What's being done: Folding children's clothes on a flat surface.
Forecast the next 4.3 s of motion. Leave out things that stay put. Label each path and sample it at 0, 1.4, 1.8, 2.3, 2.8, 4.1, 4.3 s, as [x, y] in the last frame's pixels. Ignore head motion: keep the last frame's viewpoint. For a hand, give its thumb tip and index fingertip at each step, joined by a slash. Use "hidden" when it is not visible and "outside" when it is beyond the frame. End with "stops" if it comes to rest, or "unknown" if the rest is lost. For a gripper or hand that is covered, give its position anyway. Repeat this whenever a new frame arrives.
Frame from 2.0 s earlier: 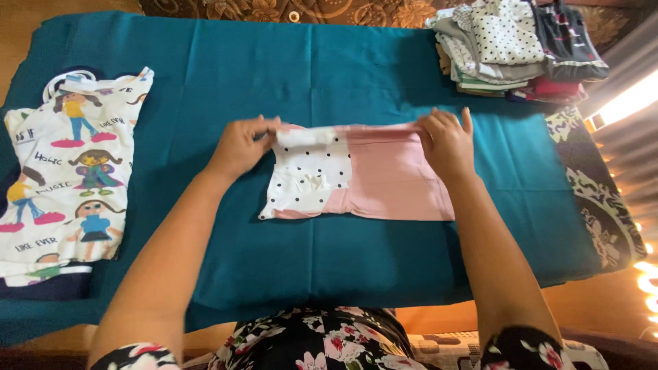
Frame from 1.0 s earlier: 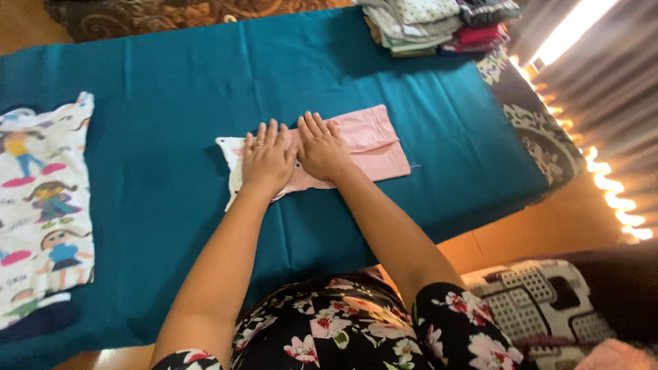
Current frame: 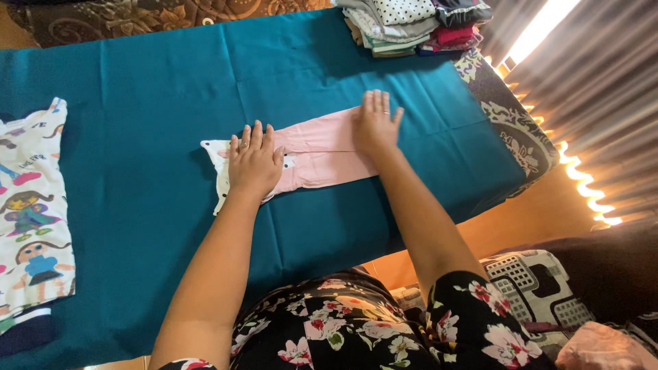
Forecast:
pink and white polka-dot child's top: [303, 156] [283, 158] [296, 154] stops
left hand: [281, 148]/[268, 125] [230, 157]/[210, 136] [260, 135]/[244, 114] [299, 143]/[282, 122] [260, 153]/[240, 129] [292, 152]/[268, 130] [281, 155]/[259, 131]
right hand: [351, 117]/[364, 93] [330, 127]/[340, 103] [330, 123]/[334, 101] [322, 131]/[328, 106] [346, 123]/[355, 100] [335, 129]/[344, 106] [346, 126]/[356, 105]

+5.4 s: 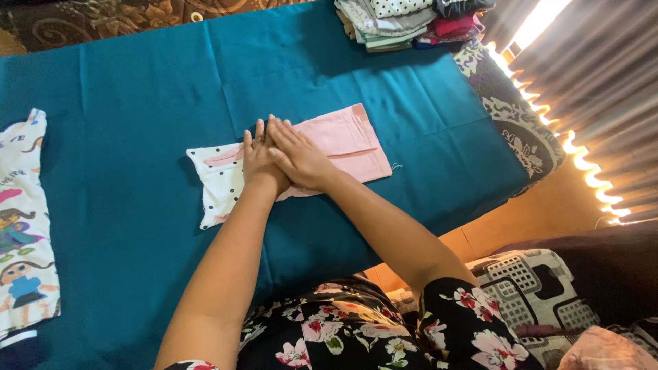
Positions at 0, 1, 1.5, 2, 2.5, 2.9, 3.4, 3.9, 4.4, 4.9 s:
pink and white polka-dot child's top: [291, 162] [286, 159] [281, 159] [280, 156] [248, 163] [239, 166] [229, 171] [243, 175] [236, 172] [255, 169]
left hand: [293, 155]/[288, 117] [245, 163]/[225, 138] [299, 151]/[281, 124] [303, 152]/[281, 127] [181, 133]/[231, 129] [220, 163]/[217, 143] [268, 149]/[249, 122] [238, 173]/[220, 148] [269, 154]/[249, 129] [255, 165]/[233, 140]
right hand: [276, 149]/[276, 123] [338, 128]/[348, 104] [287, 160]/[281, 127] [348, 133]/[366, 128] [236, 134]/[232, 118] [244, 146]/[240, 129] [253, 167]/[248, 132] [256, 156]/[252, 136] [258, 160]/[253, 134] [277, 143]/[285, 116]

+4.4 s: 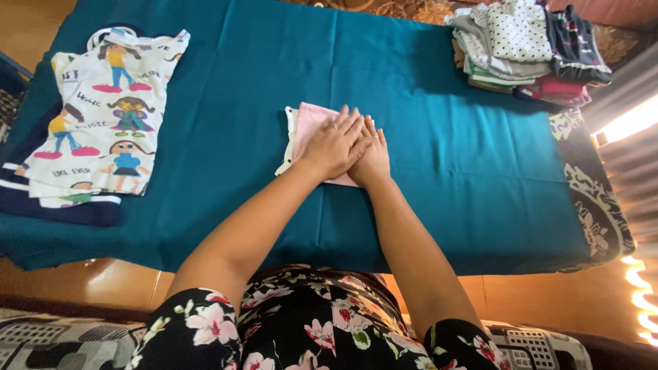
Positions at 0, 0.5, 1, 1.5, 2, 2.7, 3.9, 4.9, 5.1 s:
pink and white polka-dot child's top: [324, 144] [339, 149] [381, 93] [362, 148] [359, 152] [357, 150] [347, 158] [367, 110] [348, 140]
left hand: [361, 140]/[352, 112] [343, 145]/[331, 116] [300, 102]/[295, 95] [333, 117]/[345, 104] [355, 149]/[354, 122] [327, 154]/[312, 135] [333, 152]/[323, 153] [356, 112]/[355, 92] [326, 146]/[313, 117]
right hand: [346, 142]/[350, 118] [369, 134]/[385, 114] [391, 90]/[387, 81] [348, 166]/[348, 149] [370, 132]/[382, 112] [380, 173]/[400, 151] [406, 96]/[420, 79] [425, 134]/[411, 124] [377, 159]/[393, 131]

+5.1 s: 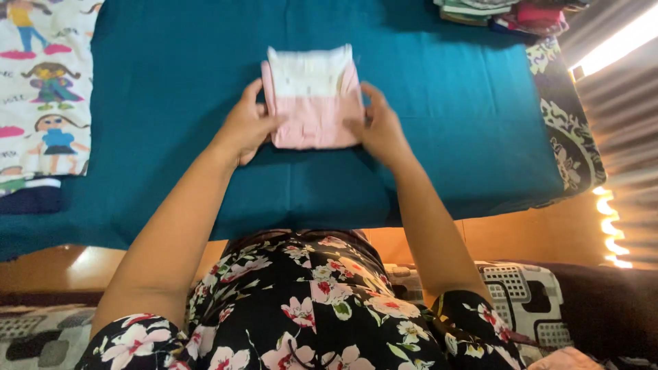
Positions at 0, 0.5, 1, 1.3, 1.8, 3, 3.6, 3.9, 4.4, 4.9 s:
pink and white polka-dot child's top: [313, 100] [304, 104] [305, 104] [315, 103] [311, 105] [313, 108] [313, 108] [314, 107] [317, 100] [306, 83]
left hand: [287, 109]/[270, 75] [275, 145]/[259, 139] [274, 147]/[262, 151] [320, 124]/[301, 93] [322, 160]/[301, 115] [328, 96]/[304, 65] [308, 112]/[281, 75] [293, 128]/[273, 88] [278, 143]/[250, 108] [274, 109]/[228, 63]
right hand: [347, 119]/[363, 85] [343, 123]/[351, 111] [343, 129]/[349, 121] [330, 127]/[328, 102] [322, 158]/[325, 118] [316, 93]/[330, 63] [328, 103]/[344, 74] [344, 112]/[356, 84] [317, 130]/[298, 112] [351, 58]/[345, 48]

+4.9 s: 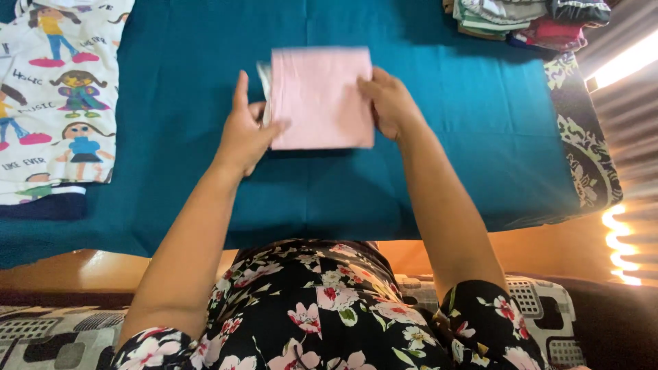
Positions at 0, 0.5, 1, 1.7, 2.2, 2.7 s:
pink and white polka-dot child's top: [319, 99] [308, 119] [321, 122] [323, 113] [370, 100] hidden
left hand: [287, 124]/[243, 79] [347, 113]/[339, 81] [319, 112]/[307, 82] [303, 114]/[287, 80] [300, 122]/[283, 89] [300, 133]/[282, 95]
right hand: [363, 75]/[358, 65] [323, 119]/[330, 85] [336, 108]/[350, 80] [356, 111]/[363, 104] [392, 83]/[385, 77] unknown

